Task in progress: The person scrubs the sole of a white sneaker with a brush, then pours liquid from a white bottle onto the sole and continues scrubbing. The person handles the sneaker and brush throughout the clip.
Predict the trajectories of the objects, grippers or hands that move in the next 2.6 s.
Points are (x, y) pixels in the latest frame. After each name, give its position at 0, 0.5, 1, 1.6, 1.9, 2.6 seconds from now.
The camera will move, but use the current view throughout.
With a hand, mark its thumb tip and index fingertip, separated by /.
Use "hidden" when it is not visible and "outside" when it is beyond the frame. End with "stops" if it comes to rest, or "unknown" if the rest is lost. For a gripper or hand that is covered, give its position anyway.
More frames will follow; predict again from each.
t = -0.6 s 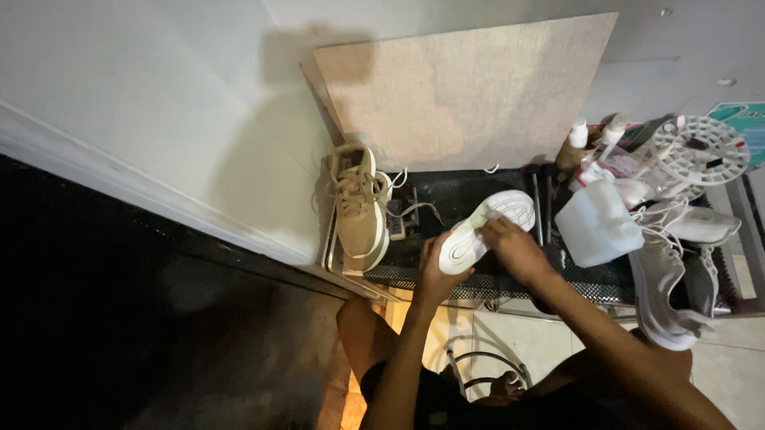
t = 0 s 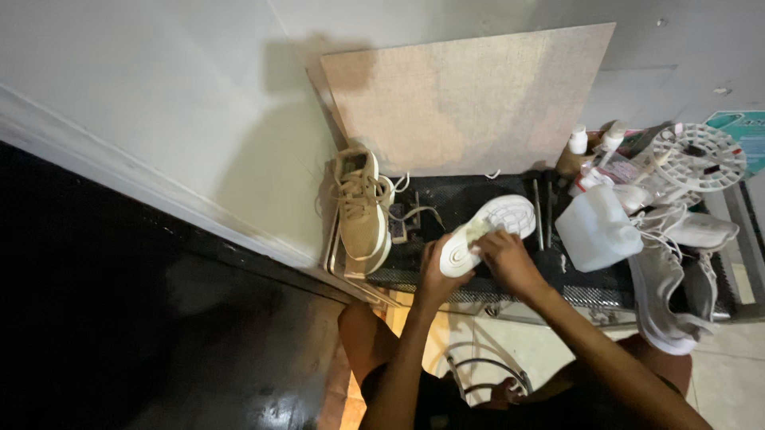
small scrubbing brush: (479, 239) (481, 238) (471, 245) (492, 228) (493, 227) (482, 244)
right hand: (480, 253)/(474, 250) (482, 254)/(479, 252) (479, 260)/(471, 258) (490, 240)/(487, 236) (489, 246)/(485, 242) (480, 261)/(477, 256)

